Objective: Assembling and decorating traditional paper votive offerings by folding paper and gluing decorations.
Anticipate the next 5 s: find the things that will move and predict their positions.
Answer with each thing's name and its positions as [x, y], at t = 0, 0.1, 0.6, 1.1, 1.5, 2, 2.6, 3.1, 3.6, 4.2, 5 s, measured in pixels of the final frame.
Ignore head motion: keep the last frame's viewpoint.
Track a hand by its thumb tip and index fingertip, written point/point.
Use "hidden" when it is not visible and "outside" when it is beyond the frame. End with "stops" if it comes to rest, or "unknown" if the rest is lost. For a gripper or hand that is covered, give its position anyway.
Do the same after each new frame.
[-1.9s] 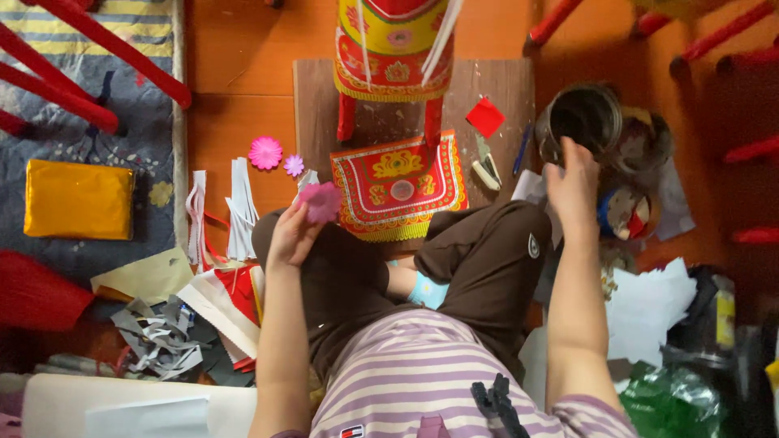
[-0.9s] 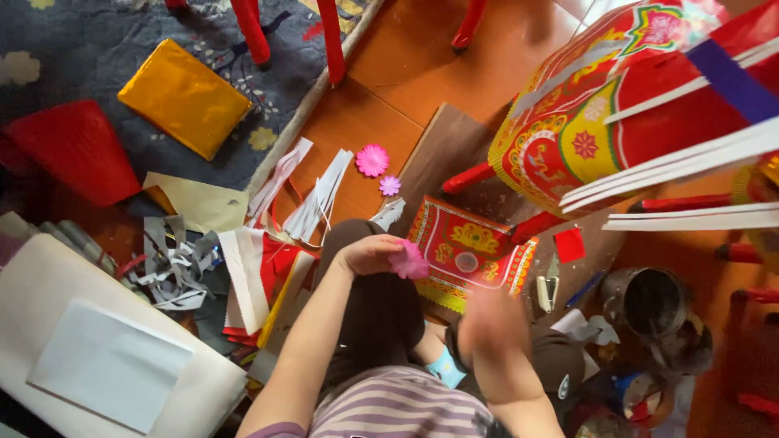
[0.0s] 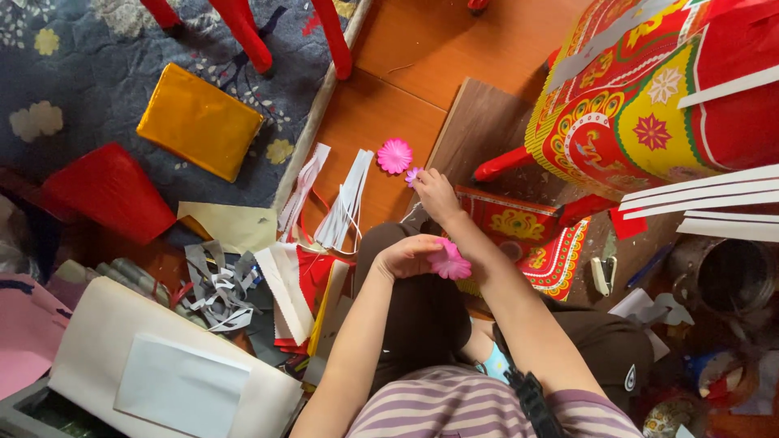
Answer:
large pink paper flower: [449, 259] [449, 259] [452, 259] [448, 248] [445, 252] [439, 264] [407, 212] [400, 193] [433, 228] [450, 250] [474, 281]
small lilac paper flower: hidden hidden hidden hidden hidden [454, 256] [507, 248] [496, 266] [491, 264] [496, 291] [473, 271]
stack of small lilac paper flowers: [414, 178] [414, 177] [424, 179] [436, 181] [462, 224] [449, 238] hidden hidden hidden [404, 196] [404, 196]
left hand: [444, 245]/[450, 248] [444, 244]/[451, 248] [447, 244]/[454, 248] [445, 233]/[455, 237] [435, 241]/[443, 236] [441, 257]/[447, 251] [410, 206]/[412, 199] [405, 189]/[405, 182] [423, 221]/[427, 213] [432, 244]/[439, 238] [459, 266]/[470, 263]
right hand: [415, 187]/[415, 186] [414, 187]/[416, 188] [417, 187]/[424, 183] [443, 181]/[442, 180] [465, 234]/[463, 232] [459, 252]/[458, 250] [519, 254]/[519, 251] [508, 269]/[513, 269] [516, 265]/[510, 268] [490, 303]/[499, 299] [475, 284]/[494, 287]

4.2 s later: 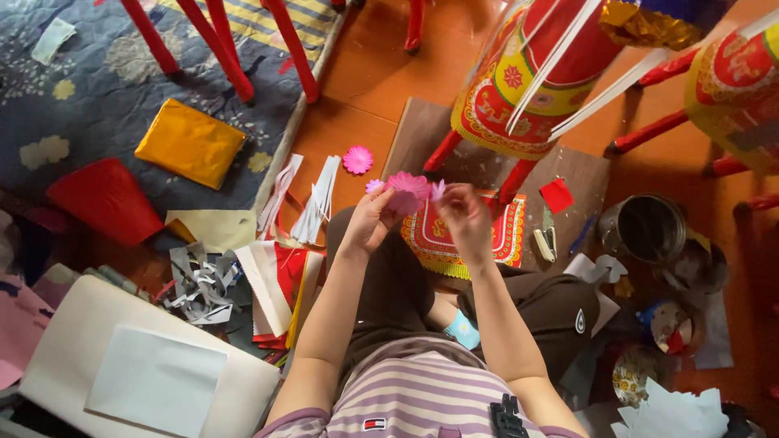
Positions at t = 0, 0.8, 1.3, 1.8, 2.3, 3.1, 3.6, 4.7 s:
large pink paper flower: [408, 192] [425, 201] [426, 204] [421, 206] [443, 226] [462, 226] [471, 222] [476, 212]
small lilac paper flower: [438, 191] [423, 192] [426, 201] hidden hidden [463, 225] [473, 221] [477, 210]
thin glue brush: hidden hidden hidden hidden hidden [668, 250] [611, 247] [507, 245]
left hand: [393, 187]/[398, 184] [413, 194]/[423, 193] [430, 211]/[428, 199] [430, 212]/[425, 196] [444, 224]/[438, 208] [458, 229]/[458, 226] [463, 220]/[464, 220] [465, 209]/[471, 209]
right hand: [435, 201]/[442, 199] [425, 198]/[439, 195] [435, 200]/[439, 181] [426, 205]/[435, 204] [486, 239]/[499, 212] [665, 272]/[667, 262] [612, 267]/[610, 265] [539, 280]/[532, 265]

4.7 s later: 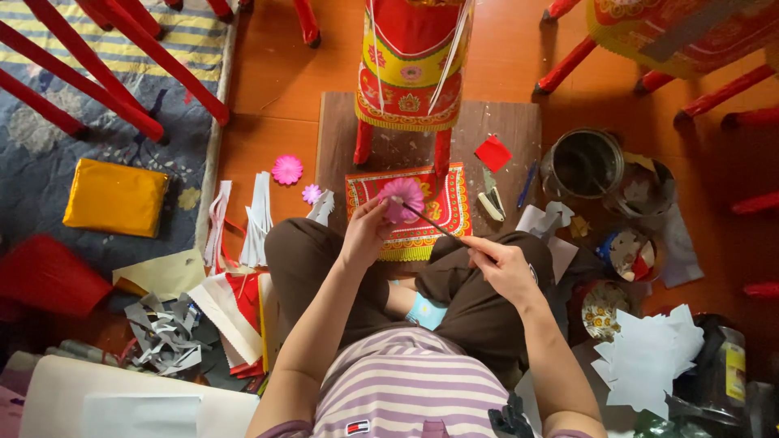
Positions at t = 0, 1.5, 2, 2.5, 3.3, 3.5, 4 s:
large pink paper flower: [402, 200] outside outside outside outside outside outside
small lilac paper flower: [402, 197] outside outside outside outside outside outside
left hand: [387, 200]/[394, 199] outside outside outside outside outside [318, 74]/[319, 62]
right hand: [473, 254]/[463, 240] outside outside outside outside outside [453, 152]/[454, 133]

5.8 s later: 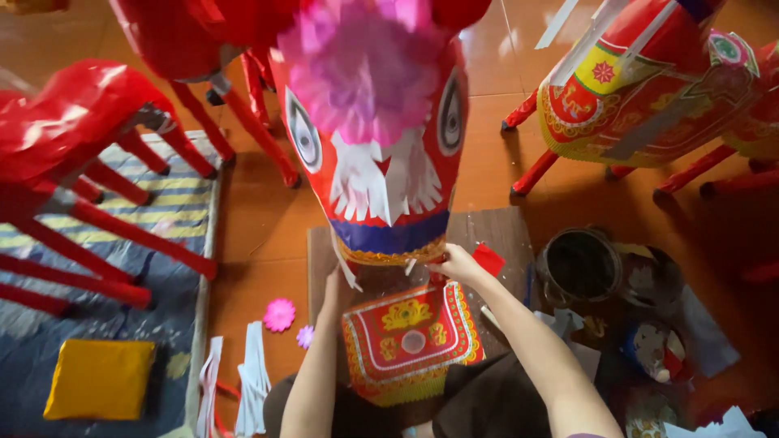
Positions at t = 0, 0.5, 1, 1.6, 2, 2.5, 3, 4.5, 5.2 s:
decorated red paper horse: [383, 195] [446, 35] [524, 32] [534, 35] stops
plain red paper horse: [195, 36] [195, 36] [195, 36] [195, 36] [195, 36] [221, 38] [258, 94] [407, 246] [407, 246]
thin glue brush: hidden hidden hidden hidden hidden hidden hidden [588, 288] [564, 310]
left hand: [360, 273]/[350, 258] [386, 247]/[380, 254] [386, 250]/[380, 257] [390, 253]/[384, 260] [322, 205]/[323, 203] [253, 76]/[226, 77] [277, 138]/[270, 136] outside outside
right hand: [425, 268]/[425, 257] [451, 107]/[459, 107] [490, 78]/[497, 82] [410, 198]/[415, 186] [393, 274]/[389, 266] [399, 272]/[398, 265] [393, 257]/[403, 244] [584, 308]/[581, 302] [576, 328]/[574, 326]

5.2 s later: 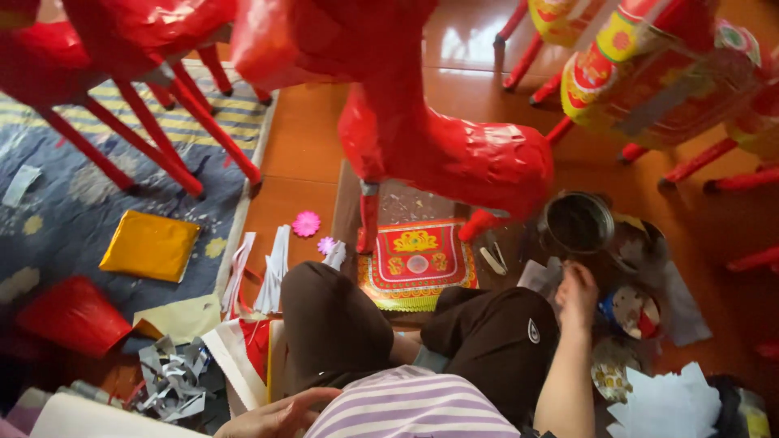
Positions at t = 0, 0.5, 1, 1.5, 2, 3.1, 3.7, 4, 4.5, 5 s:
plain red paper horse: [432, 146] [432, 146] [432, 146] [432, 146] [438, 144] [448, 134] [440, 136] [437, 140] [441, 145] [450, 149]
thin glue brush: [560, 249] [469, 158] [415, 120] [436, 196] [413, 209] [403, 192] [545, 215] [543, 215] [574, 232] [571, 238]
right hand: [568, 266]/[567, 265] [503, 220]/[494, 202] [450, 198]/[445, 182] [455, 246]/[440, 241] [430, 249]/[423, 242] [411, 224]/[408, 220] [527, 252]/[531, 241] [525, 249]/[534, 242] [576, 257]/[578, 253] [591, 256]/[588, 259]

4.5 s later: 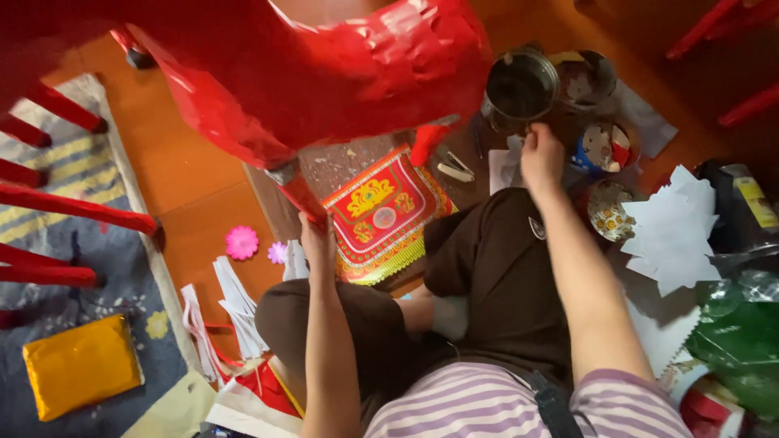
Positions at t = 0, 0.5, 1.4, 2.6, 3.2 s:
plain red paper horse: [323, 85] [336, 85] [308, 113] stops
thin glue brush: [517, 107] [515, 115] [416, 250] [415, 202] hidden
left hand: [332, 212]/[315, 212] [333, 240]/[313, 235] [387, 268]/[374, 251] [210, 311]/[209, 310] [188, 318]/[189, 316]
right hand: [531, 134]/[531, 128] [543, 124]/[540, 128] [442, 254]/[429, 251] [432, 217]/[427, 207] [543, 139]/[543, 123]

